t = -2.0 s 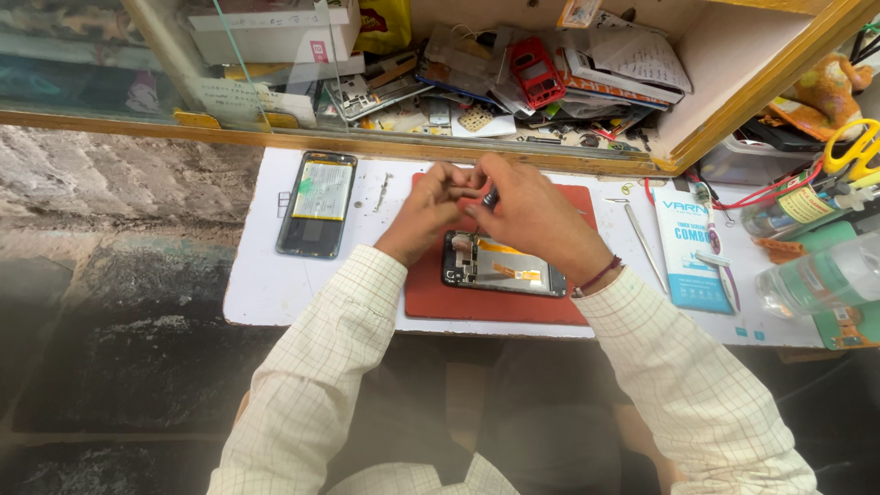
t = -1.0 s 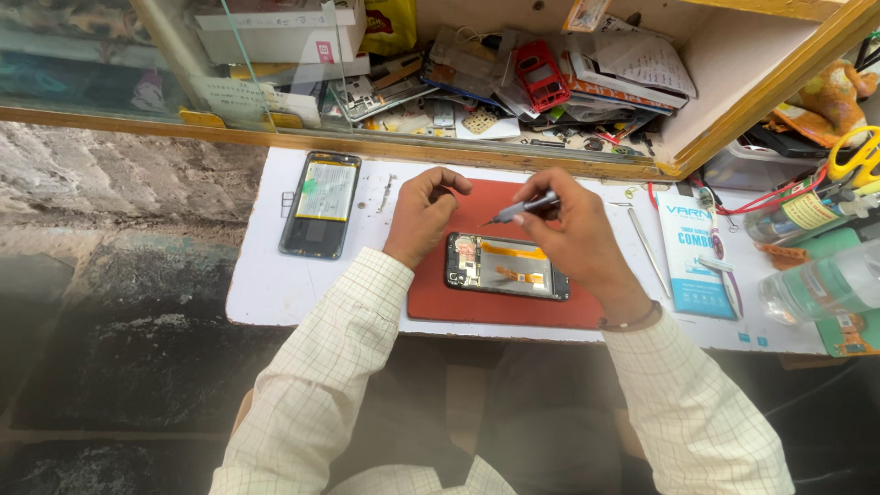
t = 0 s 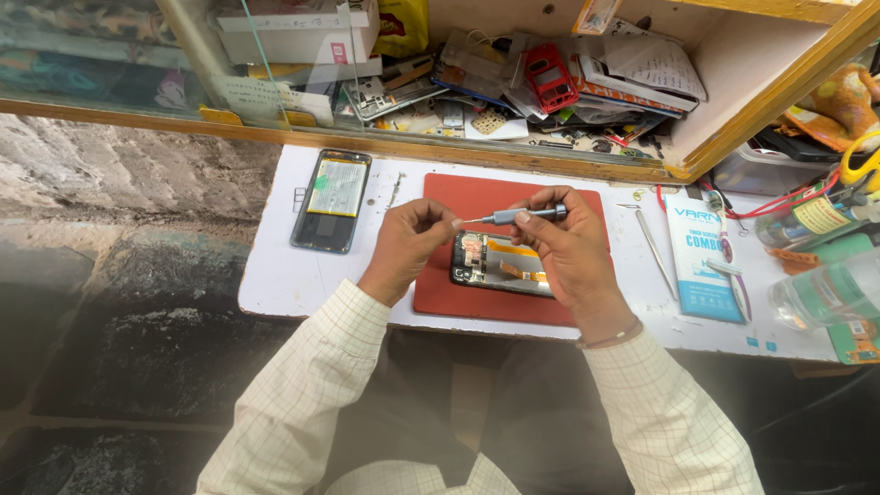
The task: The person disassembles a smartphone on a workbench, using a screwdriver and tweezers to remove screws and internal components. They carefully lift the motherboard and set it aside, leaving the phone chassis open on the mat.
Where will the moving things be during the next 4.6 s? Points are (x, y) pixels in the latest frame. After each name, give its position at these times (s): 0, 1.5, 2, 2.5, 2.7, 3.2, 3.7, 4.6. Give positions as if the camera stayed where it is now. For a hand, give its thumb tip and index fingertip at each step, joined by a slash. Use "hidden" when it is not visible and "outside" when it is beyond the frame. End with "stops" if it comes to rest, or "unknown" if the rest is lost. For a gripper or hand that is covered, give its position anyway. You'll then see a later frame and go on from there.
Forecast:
opened smartphone chassis: (506, 264) (506, 264) (506, 264) (506, 264) (506, 264) (506, 264) (506, 264) (543, 245)
grey precision screwdriver: (516, 216) (642, 253) (661, 265) (659, 270) (657, 268) (659, 269) (659, 270) (650, 270)
left hand: (459, 222)/(455, 224) (481, 309)/(477, 302) (422, 226)/(398, 191) (398, 227)/(354, 135) (397, 212)/(353, 131) (387, 216)/(349, 137) (454, 285)/(444, 223) (495, 238)/(504, 176)
right hand: (525, 216)/(536, 202) (649, 258)/(667, 252) (661, 274)/(677, 268) (656, 273)/(673, 267) (654, 273)/(672, 267) (656, 275)/(674, 268) (657, 275)/(675, 269) (648, 276)/(660, 269)

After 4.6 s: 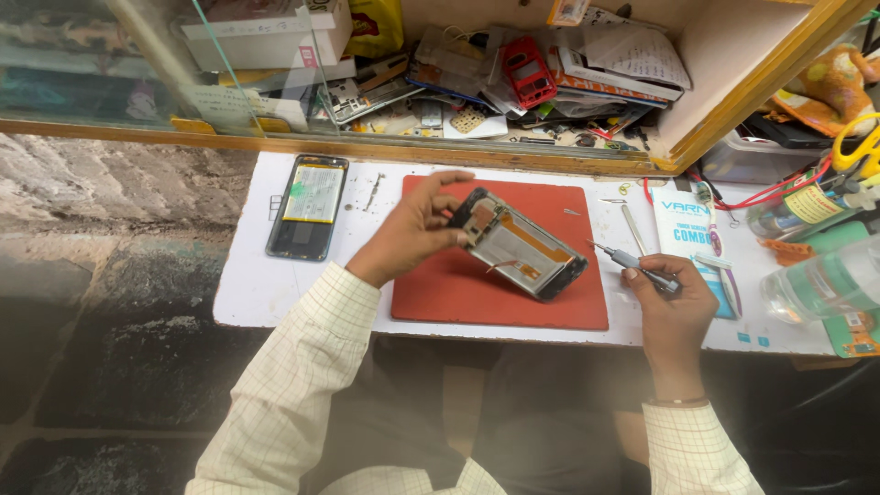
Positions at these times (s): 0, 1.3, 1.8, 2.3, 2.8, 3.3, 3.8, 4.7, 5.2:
opened smartphone chassis: (517, 245) (516, 224) (511, 224) stops
grey precision screwdriver: (633, 265) (638, 214) (574, 187) (572, 189) (602, 184) (591, 190) (584, 205) (647, 197) (646, 238)
left hand: (468, 240)/(475, 177) (504, 205)/(508, 171) (500, 205)/(503, 169) (499, 204)/(502, 176) (500, 204)/(504, 175) (499, 205)/(503, 176) (499, 205)/(502, 175) stops
right hand: (631, 271)/(642, 264) (632, 234)/(640, 221) (544, 227)/(559, 207) (532, 227)/(546, 205) (558, 217)/(574, 200) (549, 225)/(562, 204) (557, 234)/(562, 220) (624, 218)/(632, 212) (625, 253)/(636, 260)

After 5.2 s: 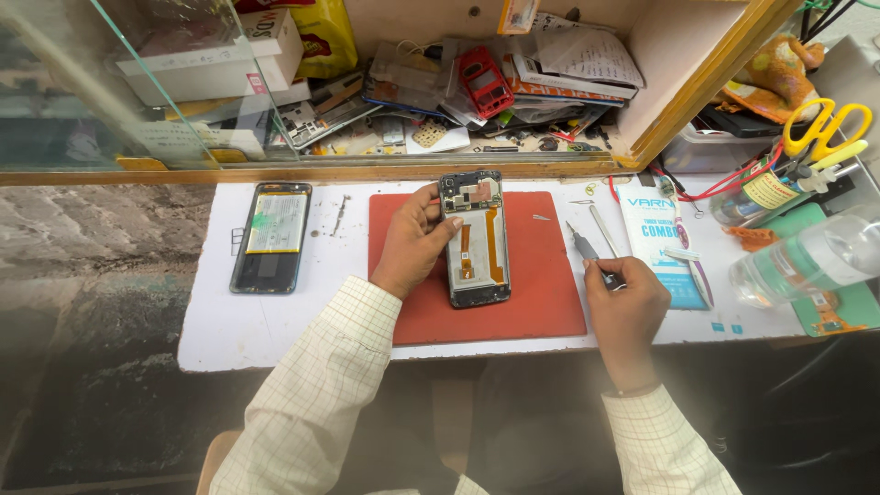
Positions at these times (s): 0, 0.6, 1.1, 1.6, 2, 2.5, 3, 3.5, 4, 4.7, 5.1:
grey precision screwdriver: (588, 253) (564, 248) (564, 251) stops
small flat metal pry tool: (681, 254) (681, 254) (681, 254) (681, 254) (676, 250) (672, 245) (636, 229) (509, 173) (501, 170) (492, 163) (494, 161)
left hand: (459, 219)/(458, 187) (461, 220)/(460, 185) (463, 219)/(462, 185) (463, 217)/(461, 182) (463, 217)/(463, 182) (463, 215)/(462, 180) (463, 214)/(463, 180) (467, 218)/(464, 177) (466, 218)/(463, 178) (467, 216)/(462, 175) (469, 218)/(457, 159)
right hand: (589, 260)/(600, 265) (558, 241)/(556, 231) (549, 228)/(544, 225) (544, 222)/(538, 220) (662, 221)/(662, 209) (672, 253)/(665, 239) (615, 231)/(614, 206) (512, 174)/(508, 163) (503, 169)/(499, 159) (502, 158)/(492, 152) (502, 159)/(492, 151)

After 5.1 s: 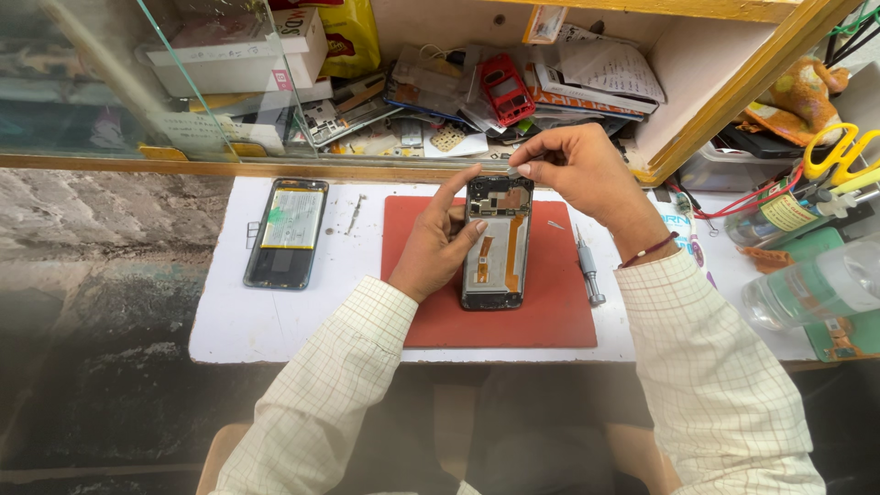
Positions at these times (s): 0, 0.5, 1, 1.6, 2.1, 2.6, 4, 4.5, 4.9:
small flat metal pry tool: (520, 172) (553, 176) (554, 192) hidden hidden hidden (579, 238) (541, 244) (541, 245)
black motherboard cover bracket: (499, 184) (500, 184) (504, 185) (300, 255) (334, 252) (336, 245) (348, 248) stops
left hand: (487, 227)/(477, 167) (487, 228)/(482, 172) (485, 228)/(472, 168) (472, 222)/(463, 188) (477, 224)/(465, 188) stops
right hand: (523, 169)/(513, 161) (549, 175)/(532, 172) (521, 194)/(527, 178) (329, 244)/(336, 244) (367, 238)/(375, 237) (368, 230)/(376, 228) (577, 246)/(583, 227) (538, 254)/(543, 235) (539, 255)/(541, 239)

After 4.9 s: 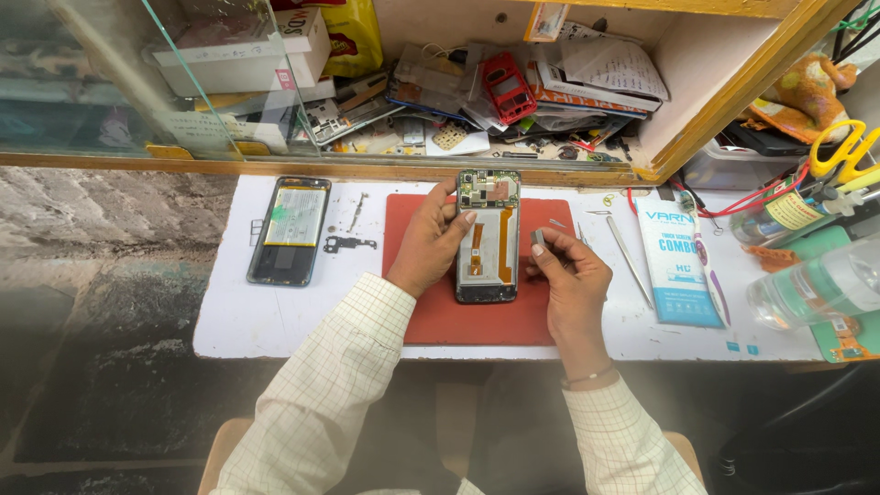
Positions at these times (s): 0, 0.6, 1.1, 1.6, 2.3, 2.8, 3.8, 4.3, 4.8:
small flat metal pry tool: (539, 238) (529, 201) (526, 197) (522, 197) (521, 198) (523, 197) (519, 197) (520, 198) (619, 219)
right hand: (538, 248)/(540, 233) (532, 204)/(528, 189) (532, 201)/(523, 189) (529, 199)/(519, 189) (529, 201)/(522, 191) (530, 198)/(520, 190) (530, 195)/(520, 188) (528, 194)/(519, 186) (612, 217)/(616, 208)

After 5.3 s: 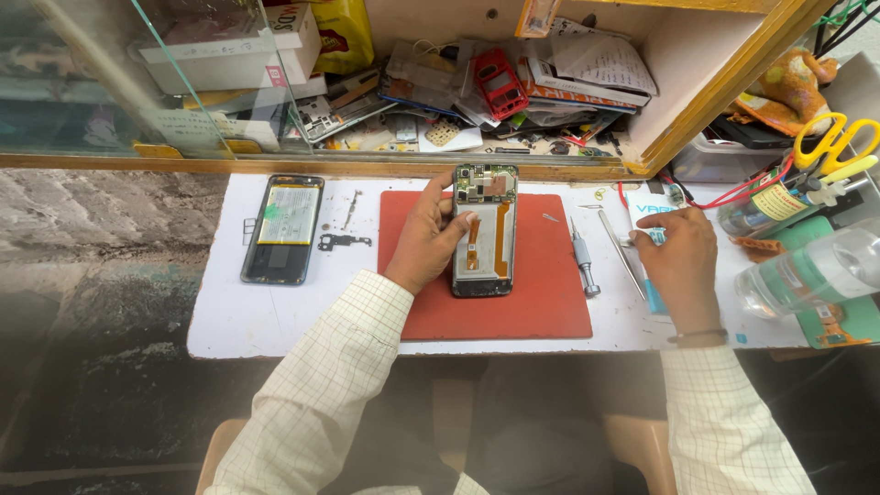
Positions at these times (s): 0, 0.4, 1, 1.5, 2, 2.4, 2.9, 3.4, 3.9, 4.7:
long metal tweezers: (620, 253) (620, 253) (606, 243) (650, 217) (577, 206) (584, 205) (580, 192) (575, 198) (578, 185) (575, 175)
right hand: (636, 236)/(639, 228) (630, 273)/(633, 259) (615, 282)/(628, 267) (620, 230)/(624, 218) (567, 212)/(570, 196) (555, 207)/(563, 197) (552, 203)/(564, 193) (540, 205)/(553, 199) (545, 199)/(557, 189) (545, 193)/(554, 180)

